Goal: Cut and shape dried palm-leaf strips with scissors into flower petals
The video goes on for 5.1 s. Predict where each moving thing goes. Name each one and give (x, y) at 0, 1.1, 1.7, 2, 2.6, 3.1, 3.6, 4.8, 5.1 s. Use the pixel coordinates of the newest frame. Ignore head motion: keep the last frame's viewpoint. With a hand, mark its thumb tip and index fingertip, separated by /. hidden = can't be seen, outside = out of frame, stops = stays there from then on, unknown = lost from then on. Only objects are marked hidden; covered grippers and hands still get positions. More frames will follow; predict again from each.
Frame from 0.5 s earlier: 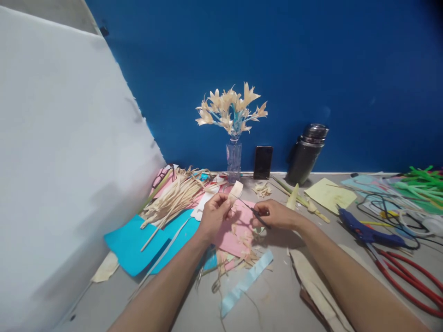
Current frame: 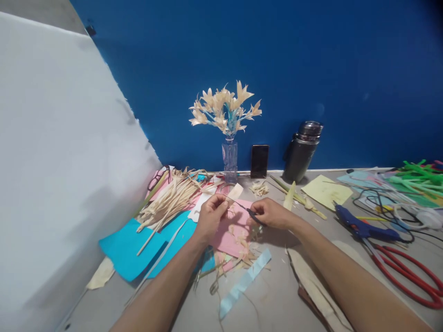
small black-handled scissors: (248, 211) (251, 217) (253, 196) (251, 201) (259, 192) (256, 195) (257, 197) (259, 195) (261, 193)
short pale dried palm-leaf strip: (235, 194) (219, 199) (241, 208) (242, 209) (238, 212) (242, 210) (242, 216) (242, 213) (244, 212)
left hand: (230, 202)/(227, 204) (224, 199)/(221, 203) (243, 212)/(238, 216) (246, 214)/(239, 218) (244, 216)/(238, 218) (245, 214)/(240, 218) (239, 217)/(234, 220) (236, 214)/(238, 217) (238, 215)/(236, 220)
right hand: (246, 223)/(257, 222) (257, 224)/(265, 225) (245, 214)/(246, 206) (245, 216)/(247, 211) (251, 207)/(253, 203) (243, 210)/(247, 205) (246, 215)/(248, 211) (247, 213)/(249, 209) (249, 211)/(250, 208)

